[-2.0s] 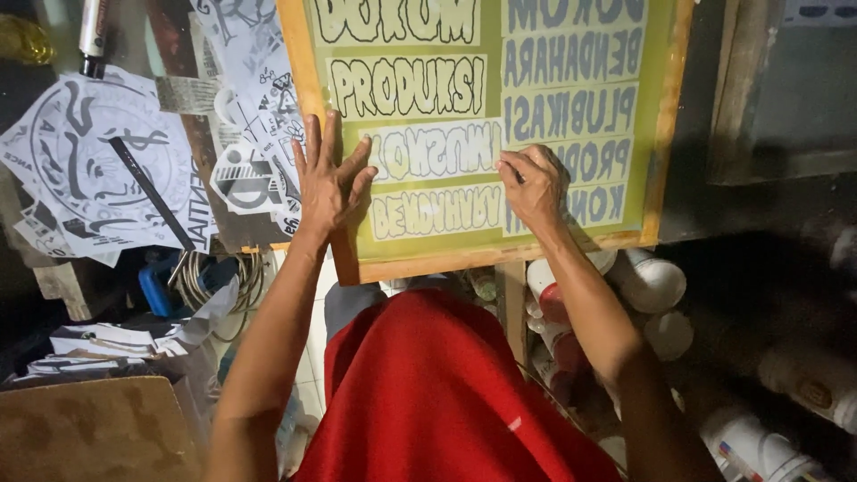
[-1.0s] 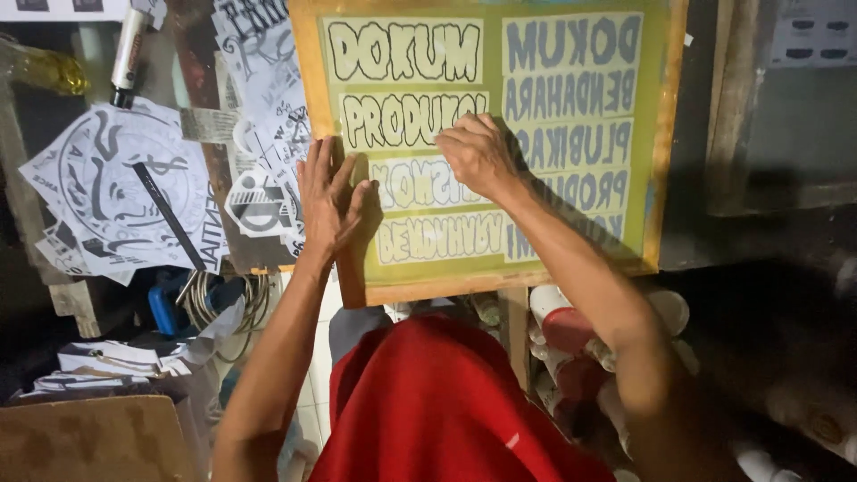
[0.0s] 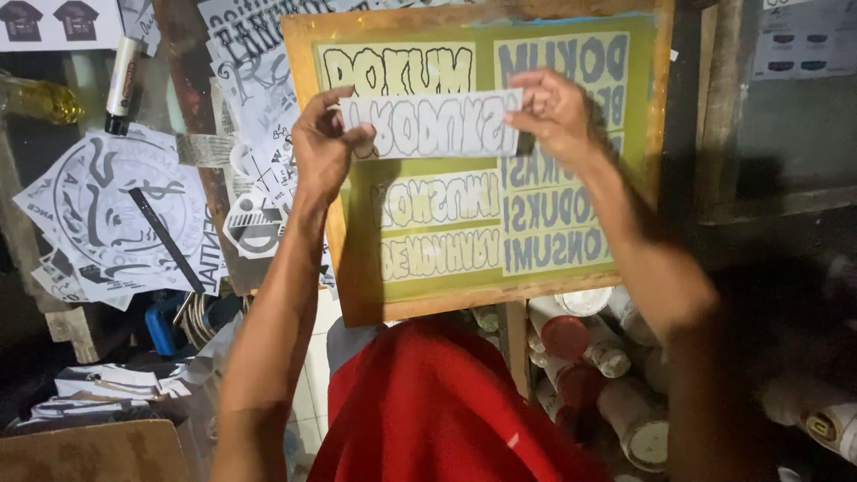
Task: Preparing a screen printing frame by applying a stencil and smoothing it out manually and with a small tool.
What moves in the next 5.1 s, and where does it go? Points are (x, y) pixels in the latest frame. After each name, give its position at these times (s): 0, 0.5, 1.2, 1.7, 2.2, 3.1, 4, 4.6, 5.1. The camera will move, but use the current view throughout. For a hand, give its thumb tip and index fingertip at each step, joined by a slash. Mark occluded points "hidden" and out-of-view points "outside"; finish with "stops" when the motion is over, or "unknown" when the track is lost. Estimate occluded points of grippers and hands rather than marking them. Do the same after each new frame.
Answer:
paper stencil strip with outlined PRODUKSI lettering: (430, 125) (429, 139) stops
left hand: (368, 129)/(352, 92) (369, 140)/(353, 114) (362, 156)/(359, 133) (327, 152)/(314, 121) (369, 156)/(372, 136) (369, 160)/(373, 139) (397, 266)/(400, 248) (398, 269)/(400, 251) (384, 215)/(388, 198)
right hand: (505, 116)/(509, 82) (499, 124)/(509, 105) (496, 155)/(498, 147) (518, 151)/(521, 142) (491, 156)/(495, 143) (485, 145)/(486, 135) (486, 240)/(488, 235) (487, 246)/(489, 241) (488, 199)/(491, 199)

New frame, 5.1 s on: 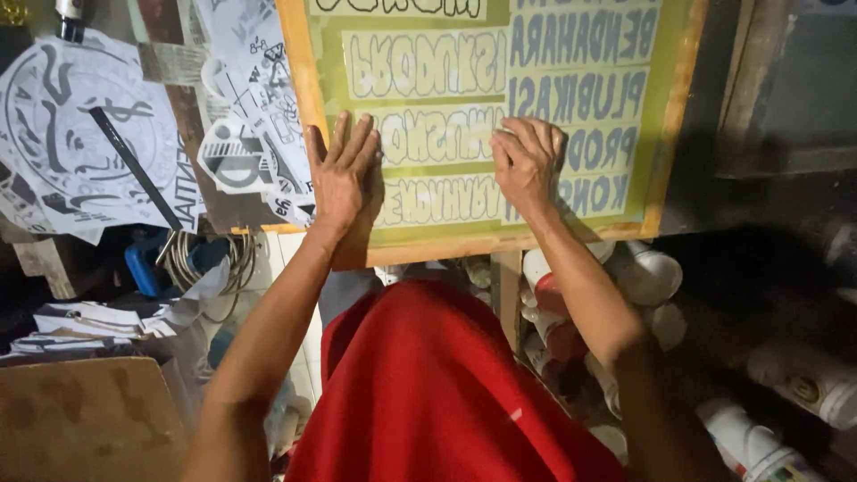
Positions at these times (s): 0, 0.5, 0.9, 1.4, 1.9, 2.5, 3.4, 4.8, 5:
left hand: (375, 153)/(380, 134) (370, 177)/(373, 154) (380, 203)/(384, 186) (368, 208)/(368, 190) (369, 205)/(372, 188) (371, 150)/(371, 131) (383, 148)/(385, 126) (372, 97)/(377, 67) (371, 95)/(379, 65)
right hand: (492, 138)/(495, 139) (543, 150)/(544, 150) (498, 198)/(499, 193) (520, 196)/(519, 193) (508, 202)/(507, 200) (490, 145)/(493, 143) (486, 124)/(490, 123) (488, 76)/(490, 66) (487, 76)/(489, 67)

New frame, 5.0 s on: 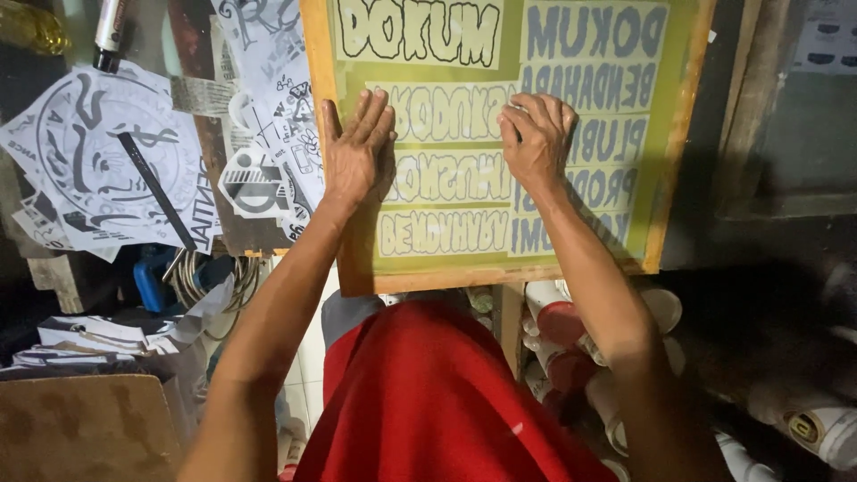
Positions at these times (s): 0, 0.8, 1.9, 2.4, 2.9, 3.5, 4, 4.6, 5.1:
paper stencil strip with outlined DOKUM lettering: (419, 32) (420, 22) (447, 47) stops
left hand: (390, 130)/(398, 103) (335, 102)/(325, 40) (374, 30)/outside (278, 59)/(262, 45) (382, 54)/(378, 38) (423, 60)/(444, 39) (453, 73)/(462, 32) (456, 75)/(463, 34) (444, 67)/(434, 18)
right hand: (500, 116)/(502, 109) (452, 40)/(444, 45) (528, 16)/outside (573, 73)/(572, 67) (519, 76)/(523, 66) (498, 60)/(504, 55) (517, 64)/(519, 57) (517, 70)/(520, 63) (510, 61)/(513, 54)

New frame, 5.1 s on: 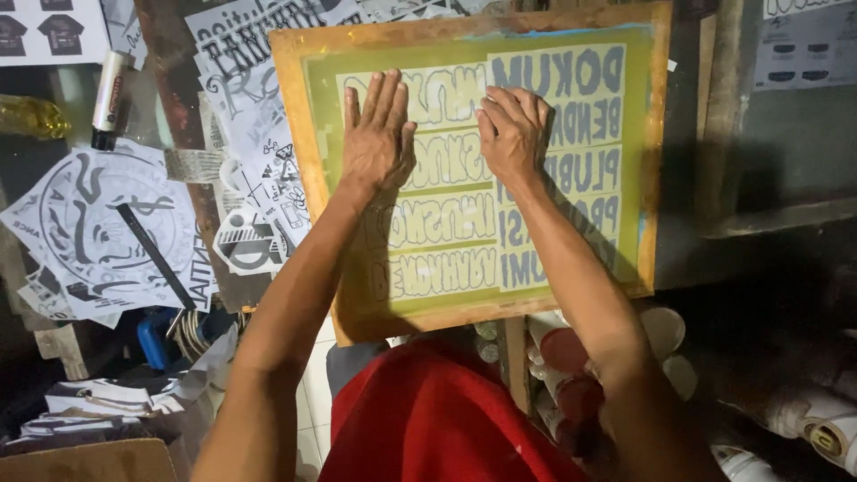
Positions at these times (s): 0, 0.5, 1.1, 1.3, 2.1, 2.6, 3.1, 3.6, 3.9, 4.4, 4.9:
thin flat black scraper: (155, 256) (155, 256) (155, 256) (155, 256) (155, 256) (166, 257) (135, 251) (378, 157) (527, 184) (551, 170) (505, 101)
left hand: (414, 121)/(402, 77) (414, 119)/(404, 74) (331, 213)/(327, 175) (368, 269)/(369, 242) (325, 271)/(309, 245) (181, 265)/(176, 265) (157, 262)/(135, 253) (388, 199)/(377, 171) (352, 177)/(353, 151) (358, 184)/(360, 158) (352, 157)/(351, 113)
right hand: (478, 109)/(480, 102) (479, 107)/(480, 102) (512, 176)/(514, 174) (499, 263)/(504, 258) (495, 280)/(501, 274) (446, 301)/(445, 293) (382, 284)/(380, 274) (398, 220)/(396, 196) (485, 230)/(511, 211) (523, 215)/(547, 195) (502, 152)/(508, 133)

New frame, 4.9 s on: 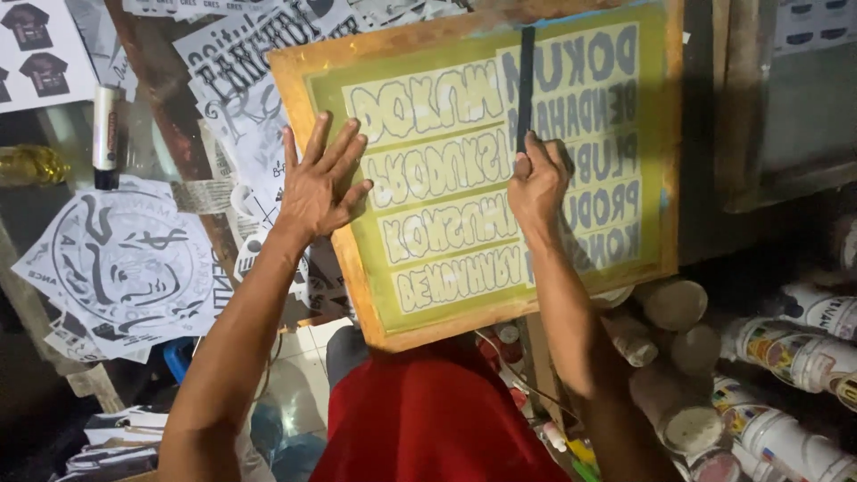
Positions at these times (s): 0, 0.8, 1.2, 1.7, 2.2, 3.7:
thin flat black scraper: (525, 102) (438, 122) (381, 134) (331, 152) (559, 222) (344, 267)
left hand: (374, 179)/(368, 134) (368, 183)/(364, 134) (365, 181)/(360, 135) (329, 193)/(312, 150) (410, 294)/(403, 254) (319, 290)/(313, 240)
right hand: (523, 152)/(528, 132) (443, 175)/(444, 158) (393, 186)/(390, 169) (361, 212)/(353, 190) (548, 259)/(552, 244) (370, 308)/(364, 294)

